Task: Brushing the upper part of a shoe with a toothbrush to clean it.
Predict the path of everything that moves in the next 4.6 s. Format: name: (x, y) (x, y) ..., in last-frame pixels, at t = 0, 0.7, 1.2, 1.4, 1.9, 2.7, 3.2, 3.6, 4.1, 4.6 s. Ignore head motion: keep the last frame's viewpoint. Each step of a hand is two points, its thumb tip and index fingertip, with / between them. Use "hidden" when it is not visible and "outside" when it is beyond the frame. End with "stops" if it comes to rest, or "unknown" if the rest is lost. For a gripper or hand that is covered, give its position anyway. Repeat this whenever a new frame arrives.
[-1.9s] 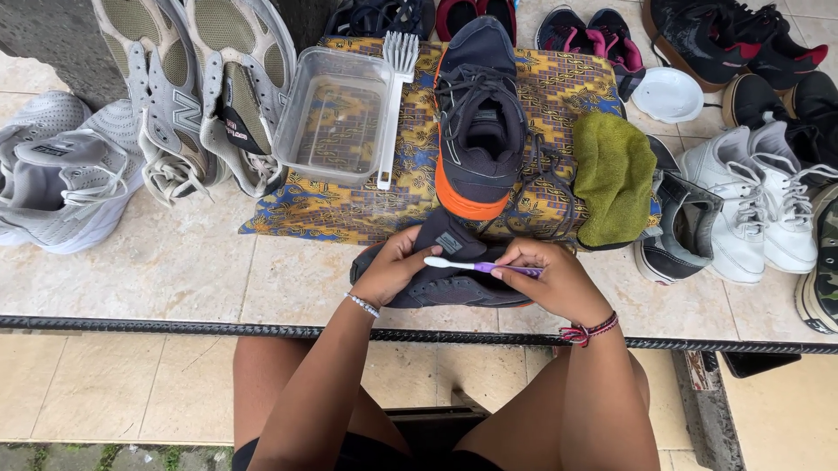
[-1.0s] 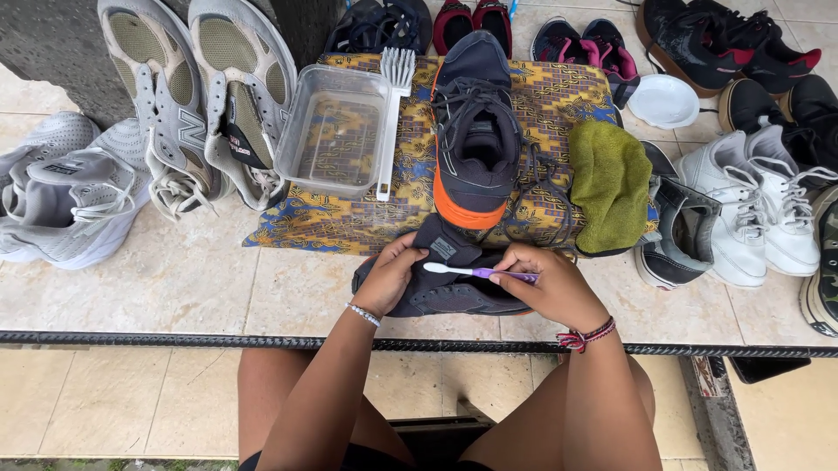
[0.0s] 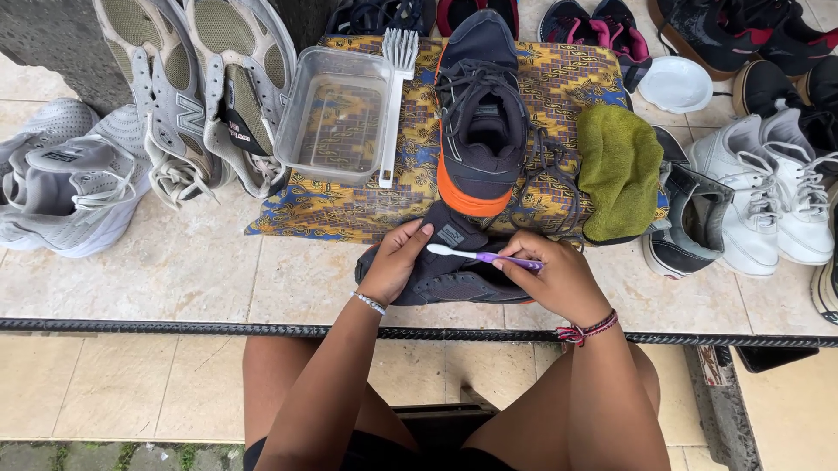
purple and white toothbrush: (486, 256) (487, 262) (489, 255) (495, 242) (495, 242) (493, 247) (491, 251) (487, 261) (484, 257) (480, 258)
left hand: (429, 229)/(440, 221) (421, 232)/(432, 225) (425, 230)/(435, 223) (433, 226)/(445, 217) (431, 231)/(443, 223) (435, 227)/(446, 218) (433, 229)/(444, 221) (450, 250)/(455, 215) (457, 258)/(456, 221) (455, 258)/(455, 224)

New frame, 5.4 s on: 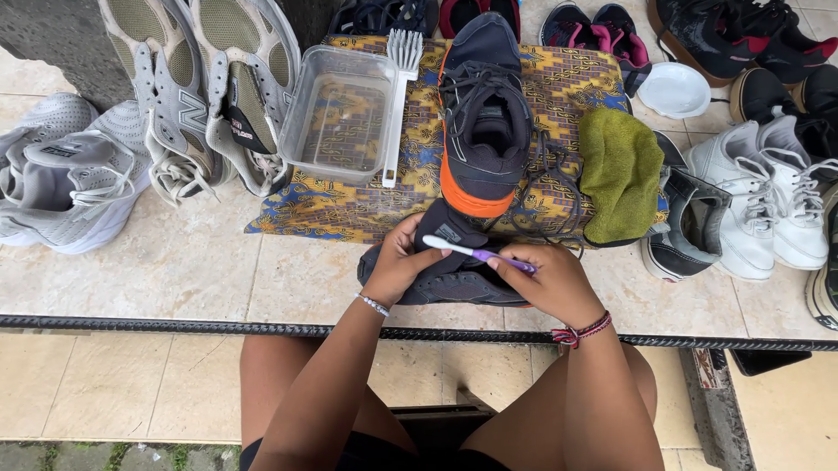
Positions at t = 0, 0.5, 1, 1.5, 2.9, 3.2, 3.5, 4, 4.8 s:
purple and white toothbrush: (481, 255) (481, 261) (482, 271) (484, 253) (494, 242) (493, 246) stops
left hand: (448, 247)/(444, 214) (441, 239)/(439, 216) (437, 234)/(438, 213) (428, 224)/(436, 215) (432, 225)/(445, 213) (431, 224)/(444, 214) (430, 224)/(442, 214) (432, 226)/(443, 216) (440, 234)/(447, 221)
right hand: (498, 257)/(499, 273) (498, 262)/(489, 273) (495, 274)/(490, 268) (500, 262)/(481, 234) (506, 254)/(490, 236) (507, 255)/(487, 238) (506, 259)/(481, 242) (506, 259)/(478, 248) (507, 255)/(476, 237)

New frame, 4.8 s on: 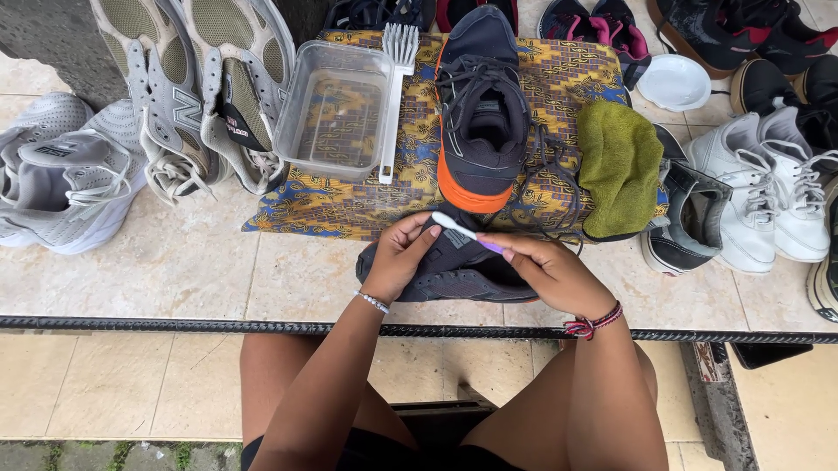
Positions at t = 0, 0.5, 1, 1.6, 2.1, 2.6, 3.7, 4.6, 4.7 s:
purple and white toothbrush: (488, 243) (488, 241) (488, 244) (486, 244) (490, 240) (490, 236) (487, 247) (488, 246) (480, 269)
left hand: (438, 229)/(444, 216) (437, 228)/(444, 215) (433, 232)/(440, 219) (434, 229)/(441, 217) (437, 226)/(445, 215) (438, 226)/(447, 215) (436, 226)/(445, 214) (420, 219)/(433, 209) (423, 220)/(434, 209)
right hand: (505, 250)/(473, 232) (502, 249)/(472, 226) (502, 249)/(473, 229) (517, 245)/(487, 224) (513, 251)/(486, 232) (512, 248)/(486, 228) (500, 255)/(474, 236) (499, 259)/(474, 242) (492, 273)/(467, 261)

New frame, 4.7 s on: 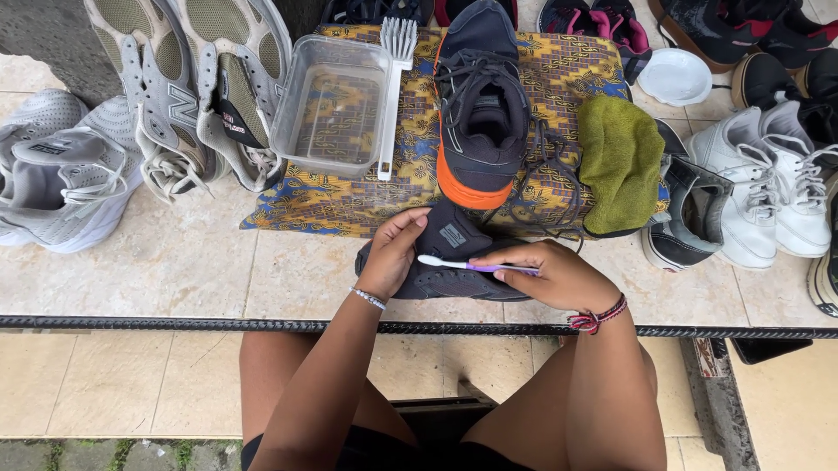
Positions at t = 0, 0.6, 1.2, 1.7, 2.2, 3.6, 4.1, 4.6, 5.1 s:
purple and white toothbrush: (479, 267) (486, 246) (468, 282) (473, 266) (480, 254) (481, 255) (480, 252) (471, 264) (468, 270)
left hand: (422, 218)/(432, 207) (429, 283)/(414, 239) (429, 286)/(413, 245) (442, 247)/(431, 248) (445, 233)/(430, 244) (433, 226)/(442, 226) (439, 228)/(435, 237) (440, 224)/(443, 227) (435, 227)/(438, 228)
right hand: (491, 270)/(466, 259) (506, 254)/(491, 237) (491, 283)/(469, 276) (499, 268)/(480, 261) (498, 257)/(496, 252) (500, 262)/(496, 257) (498, 257)/(495, 252) (494, 268)/(490, 263) (489, 272)/(489, 269)

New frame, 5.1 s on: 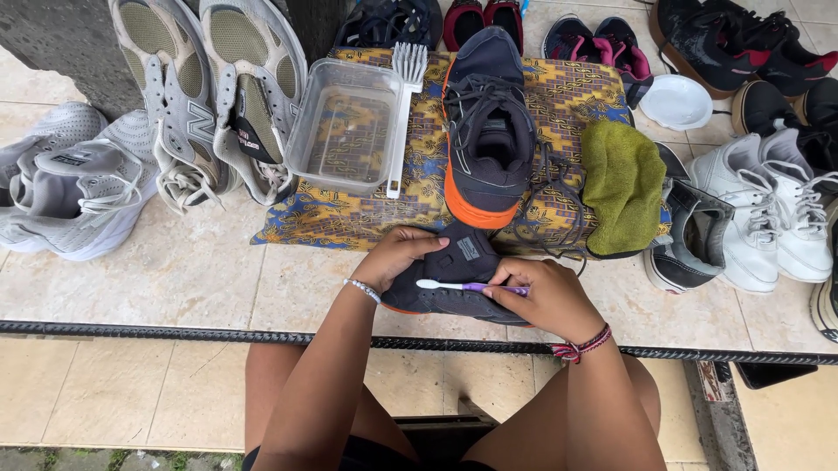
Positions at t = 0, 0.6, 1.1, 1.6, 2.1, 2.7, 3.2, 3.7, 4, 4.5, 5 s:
purple and white toothbrush: (474, 287) (478, 274) (476, 282) (495, 261) (493, 262) (490, 259) (485, 263) (486, 271) (486, 268) (477, 267) (479, 275)
left hand: (441, 243)/(444, 244) (437, 243)/(441, 243) (441, 247)/(448, 249) (442, 264)/(453, 247) (452, 276)/(458, 248) stops
right hand: (495, 289)/(495, 286) (498, 282)/(490, 275) (499, 289)/(484, 280) (503, 268)/(486, 236) (510, 269)/(481, 247) (509, 268)/(482, 248) (499, 277)/(477, 254) (505, 287)/(481, 267) (507, 283)/(486, 263) (496, 282)/(474, 265) (493, 285)/(473, 268)

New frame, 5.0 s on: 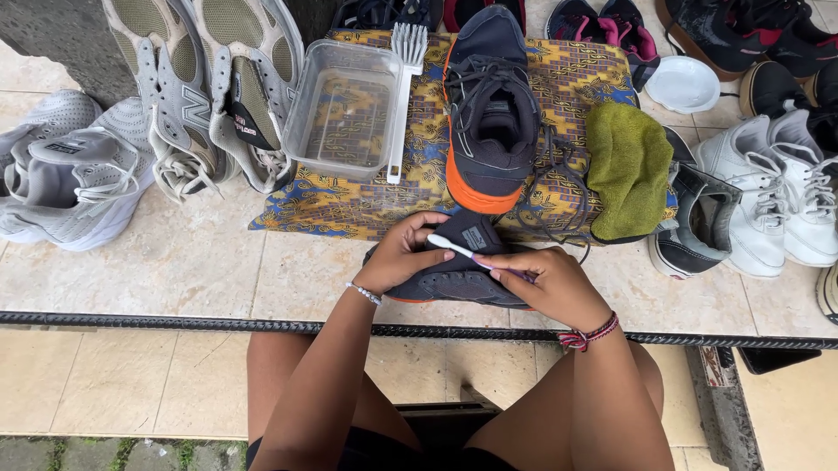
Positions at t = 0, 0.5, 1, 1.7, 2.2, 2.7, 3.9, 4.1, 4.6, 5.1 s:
purple and white toothbrush: (481, 260) (481, 266) (480, 262) (490, 245) (491, 244) (481, 258) (491, 237) (481, 254) (477, 265) (476, 265)
right hand: (495, 270)/(474, 253) (501, 277)/(478, 260) (500, 266)/(480, 247) (505, 261)/(482, 244) (504, 263)/(484, 243) (497, 271)/(477, 257) (505, 256)/(490, 234) (498, 270)/(478, 251) (493, 278)/(471, 262) (492, 277)/(469, 261)

